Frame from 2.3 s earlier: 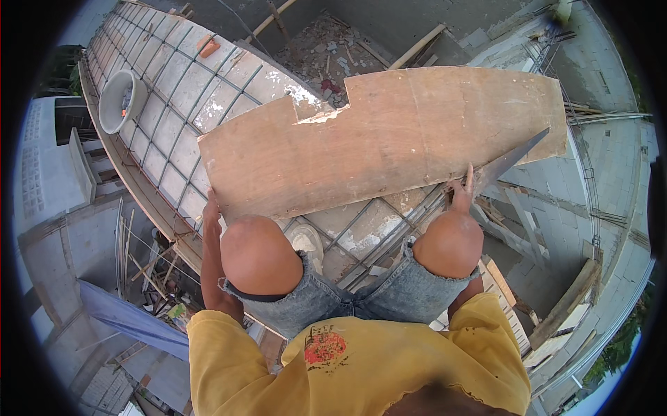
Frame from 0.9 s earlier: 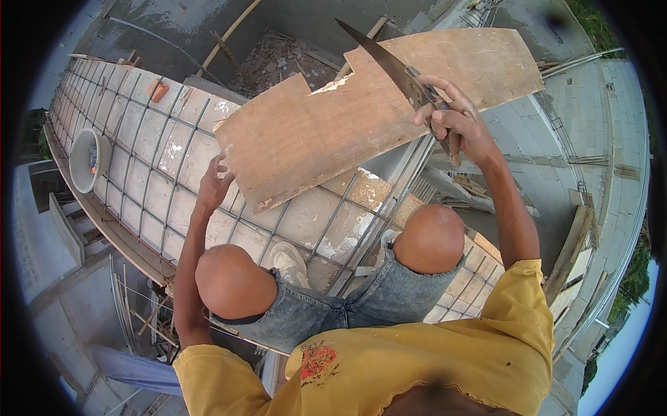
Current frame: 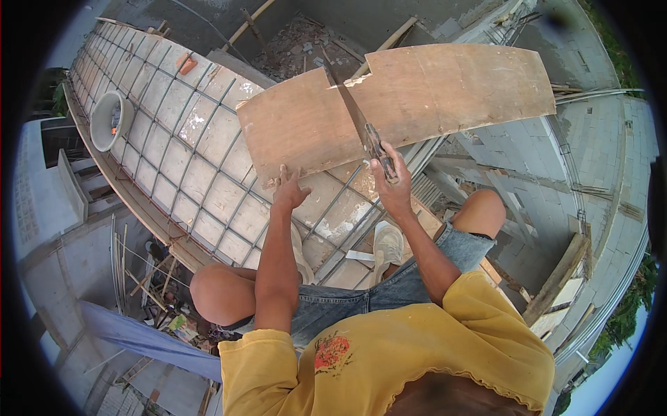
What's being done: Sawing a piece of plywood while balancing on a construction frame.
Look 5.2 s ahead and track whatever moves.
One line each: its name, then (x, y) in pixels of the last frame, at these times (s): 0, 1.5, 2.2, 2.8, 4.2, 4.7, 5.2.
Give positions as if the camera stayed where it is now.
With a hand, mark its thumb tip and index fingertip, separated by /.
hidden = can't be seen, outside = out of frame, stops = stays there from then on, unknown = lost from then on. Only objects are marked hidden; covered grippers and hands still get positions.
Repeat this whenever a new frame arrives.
notched plywood board: (388, 106) (373, 110) stops
hand saw: (359, 121) (358, 125) (355, 127) (356, 132) (363, 171) (372, 160) (360, 128)
left hand: (309, 188)/(297, 165) (306, 383)/(301, 378) (199, 88)/(199, 79) (335, 137)/(313, 102) (335, 90)/(301, 84) (336, 89)/(301, 83) unknown
right hand: (372, 162)/(381, 144) (383, 148)/(388, 132) (374, 159)/(381, 144) (367, 177)/(380, 158) (372, 230)/(384, 209) (389, 210)/(399, 190) (373, 165)/(379, 146)

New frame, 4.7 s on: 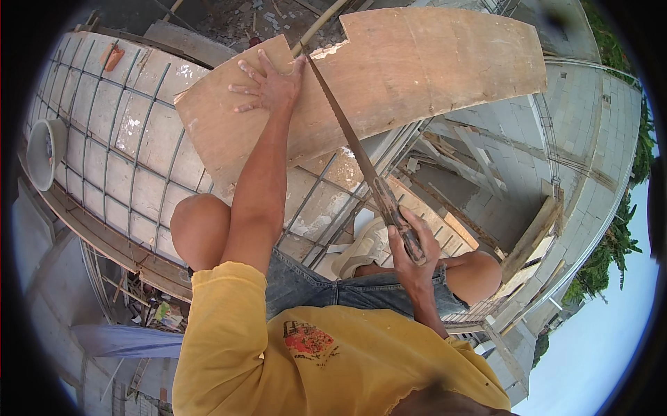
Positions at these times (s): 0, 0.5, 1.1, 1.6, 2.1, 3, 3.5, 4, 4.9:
hand saw: (363, 161) (347, 121) (324, 82) (317, 58) (309, 53) (315, 57) (309, 45) (323, 88) (363, 171)
right hand: (386, 225)/(398, 201) (365, 170)/(373, 145) (346, 127)/(353, 104) (337, 102)/(343, 82) (327, 100)/(335, 81) (326, 107)/(333, 86) (328, 87)/(335, 72) (340, 139)/(349, 115) (384, 251)/(405, 216)

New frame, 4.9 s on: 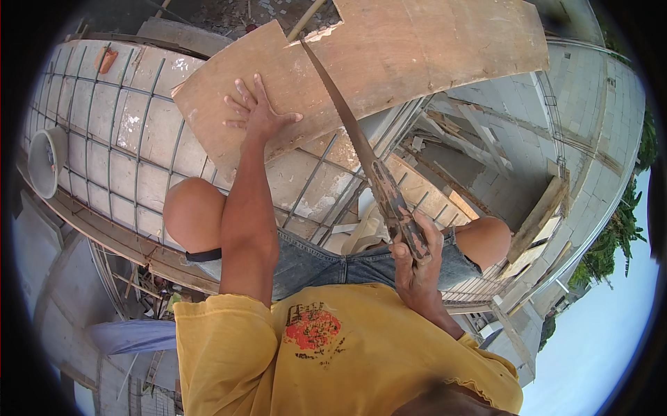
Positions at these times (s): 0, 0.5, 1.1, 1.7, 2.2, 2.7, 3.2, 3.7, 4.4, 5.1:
hand saw: (363, 151) (359, 135) (306, 52) (300, 28) (305, 32) (311, 31) (414, 96) (390, 105) (371, 69) (384, 124)
right hand: (386, 230)/(406, 195) (380, 198)/(396, 178) (338, 94)/(352, 77) (318, 71)/(331, 57) (321, 71)/(333, 54) (321, 65)/(332, 49) (444, 175)/(459, 158) (421, 174)/(434, 155) (396, 129)/(408, 109) (398, 182)/(407, 163)

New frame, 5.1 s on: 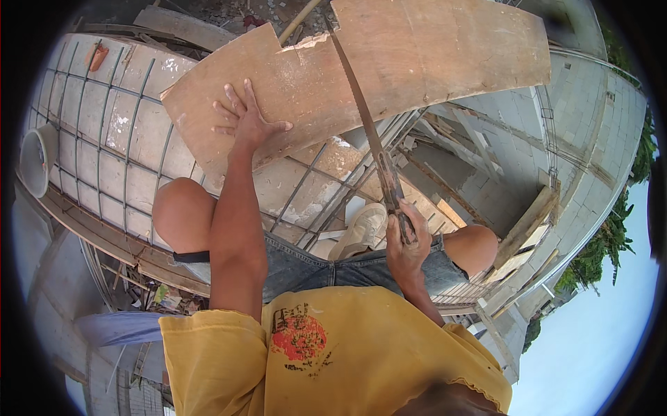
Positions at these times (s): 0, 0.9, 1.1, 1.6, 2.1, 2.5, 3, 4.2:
hand saw: (373, 140) (354, 91) (359, 93) (342, 54) (333, 34) (355, 91) (353, 80) (347, 75)
right hand: (385, 201)/(395, 183) (379, 151)/(386, 132) (377, 139)/(384, 120) (370, 99)/(378, 83) (359, 74)/(366, 58) (375, 138)/(382, 119) (377, 121)/(384, 104) (377, 117)/(382, 102)

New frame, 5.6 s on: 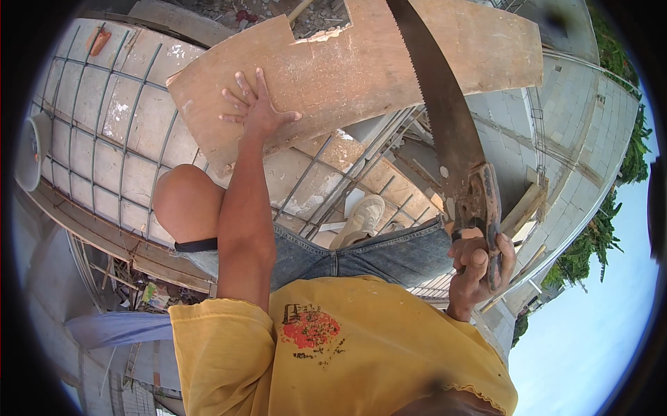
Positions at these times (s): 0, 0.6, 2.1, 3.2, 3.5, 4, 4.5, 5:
hand saw: (454, 135) (372, 133) (323, 52) (351, 115) (338, 59) (326, 47) (330, 31) (326, 46)
right hand: (463, 245)/(483, 225) (394, 207)/(409, 187) (330, 86)/(339, 64) (371, 171)/(379, 153) (364, 108)/(369, 94) (343, 98)/(349, 79) (342, 73)/(348, 58) (339, 72)/(343, 58)

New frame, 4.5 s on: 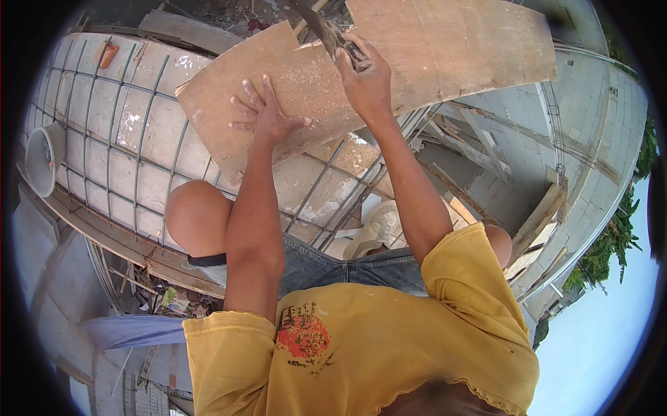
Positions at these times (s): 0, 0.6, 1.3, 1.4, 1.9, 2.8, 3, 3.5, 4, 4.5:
hand saw: (325, 33) (323, 48) (368, 133) (327, 53) (392, 169) (392, 144) (386, 157) (392, 139) (393, 157) (382, 124)
left hand: (305, 123)/(260, 77) (302, 138)/(259, 92) (304, 131)/(258, 86) (306, 133)/(259, 88) unknown
right hand: (342, 75)/(348, 59) (339, 74)/(343, 60) (391, 180)/(395, 159) (356, 90)/(360, 75) (414, 261)/(429, 240) (414, 216)/(433, 193) (407, 233)/(424, 211) (415, 220)/(434, 199) (409, 228)/(426, 206) (407, 181)/(418, 157)

